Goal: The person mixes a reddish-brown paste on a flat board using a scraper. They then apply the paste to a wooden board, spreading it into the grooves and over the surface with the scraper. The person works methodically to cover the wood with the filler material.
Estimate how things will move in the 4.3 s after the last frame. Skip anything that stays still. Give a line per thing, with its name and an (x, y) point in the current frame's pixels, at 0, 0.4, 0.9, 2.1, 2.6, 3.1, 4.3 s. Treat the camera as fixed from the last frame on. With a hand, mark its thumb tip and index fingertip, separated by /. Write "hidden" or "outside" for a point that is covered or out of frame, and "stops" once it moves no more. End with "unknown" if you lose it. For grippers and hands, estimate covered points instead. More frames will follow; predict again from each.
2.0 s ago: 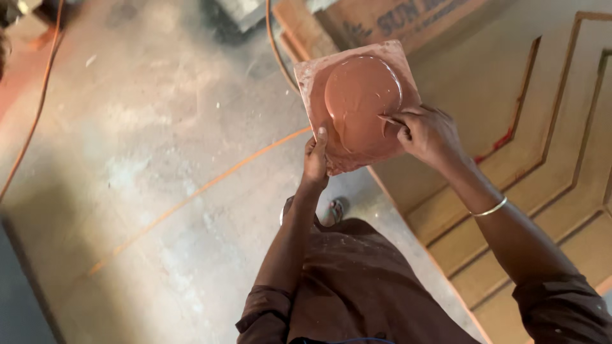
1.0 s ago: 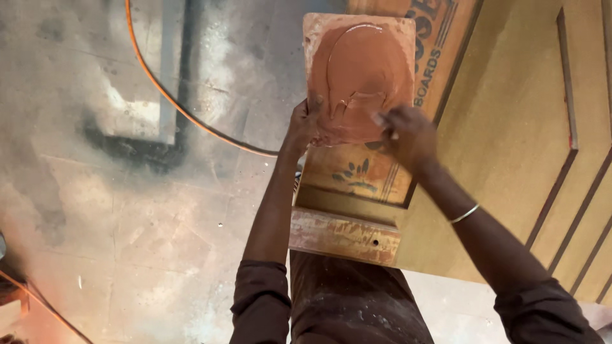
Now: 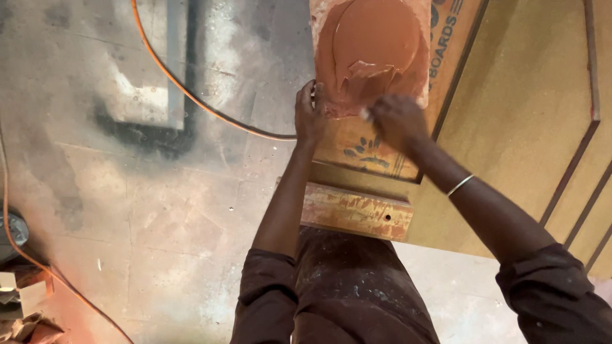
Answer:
flat metal scraper: (371, 93) (361, 79) (361, 94) (377, 214) (353, 220) (375, 224) (371, 220)
left hand: (321, 84)/(316, 80) (298, 119)/(306, 122) (302, 128)/(295, 111) (331, 159)/(342, 150) (373, 162)/(381, 156) unknown
right hand: (376, 114)/(377, 105) (360, 105)/(356, 95) (369, 120)/(369, 110) (370, 228)/(376, 216) (351, 224)/(350, 215) (368, 231)/(372, 223) (366, 233)/(373, 224)

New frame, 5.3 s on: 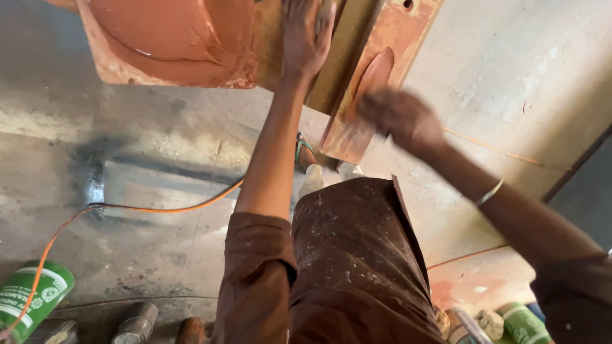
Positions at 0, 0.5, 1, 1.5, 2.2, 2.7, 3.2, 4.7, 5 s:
flat metal scraper: (363, 113) (356, 126) (209, 177) outside outside outside outside outside outside
left hand: (331, 6)/outside (278, 151)/(280, 137) (176, 206)/(180, 194) outside outside outside outside outside outside
right hand: (379, 117)/(360, 109) (366, 121)/(362, 117) (214, 177)/(200, 164) outside outside outside outside outside outside

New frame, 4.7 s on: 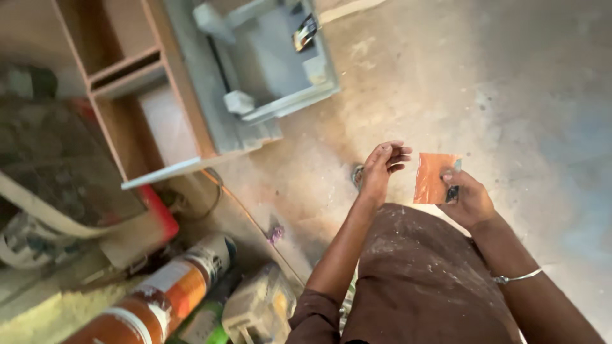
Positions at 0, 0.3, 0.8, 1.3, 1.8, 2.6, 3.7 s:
flat metal scraper: (437, 179) (563, 245) outside outside outside outside outside
left hand: (389, 147)/(400, 146) (522, 196)/(528, 197) outside outside outside outside outside
right hand: (452, 178)/(437, 171) (579, 253)/(569, 241) outside outside outside outside outside

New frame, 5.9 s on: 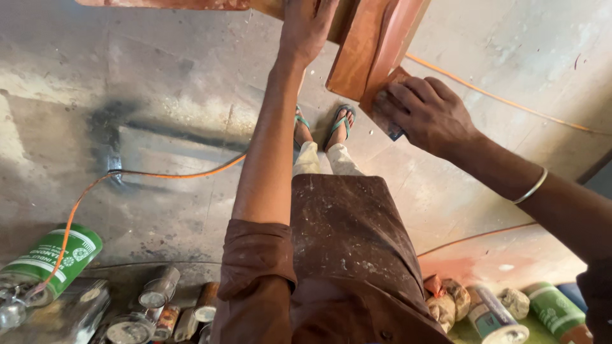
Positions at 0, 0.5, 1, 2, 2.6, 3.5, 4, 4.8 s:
flat metal scraper: (387, 103) (368, 94) outside outside outside outside outside outside
right hand: (397, 101)/(379, 92) (376, 88)/(379, 86) outside outside outside outside outside outside

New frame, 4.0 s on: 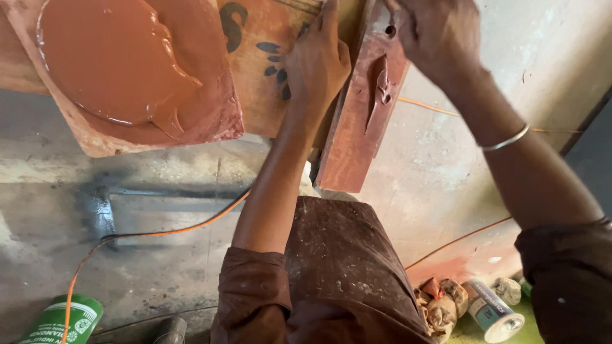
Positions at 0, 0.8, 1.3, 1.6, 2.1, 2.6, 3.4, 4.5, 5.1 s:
flat metal scraper: (394, 8) (393, 7) (373, 116) (364, 181) (342, 205) (372, 185) (375, 219) (399, 242) (358, 229)
left hand: (335, 42)/outside (336, 42)/outside (328, 54)/(328, 8) (309, 106)/(310, 70) (302, 132)/(299, 104) (303, 186)/(299, 167) (318, 214)/(320, 199) (364, 236)/(371, 231) (339, 218)/(347, 212)
right hand: (411, 21)/(403, 17) (417, 33)/(403, 24) (387, 131)/(363, 117) (373, 181)/(357, 172) (352, 206)/(344, 199) (383, 185)/(364, 186) (392, 228)/(377, 225) (465, 332)/(411, 275) (397, 278)/(377, 258)

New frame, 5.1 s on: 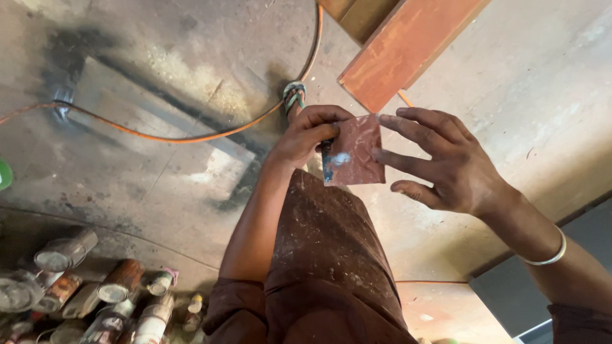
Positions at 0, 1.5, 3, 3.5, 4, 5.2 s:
flat metal scraper: (354, 150) (326, 141) (445, 41) (432, 54) (410, 67) (379, 83)
left hand: (340, 128)/(352, 125) (310, 124)/(322, 119) (434, 15)/(447, 14) (420, 28)/(436, 24) (399, 47)/(416, 42) (367, 69)/(384, 58)
right hand: (390, 184)/(378, 154) (368, 109)/(347, 83) (459, 24)/(466, 14) (447, 50)/(469, 19) (441, 37)/(444, 30) (391, 110)/(412, 73)

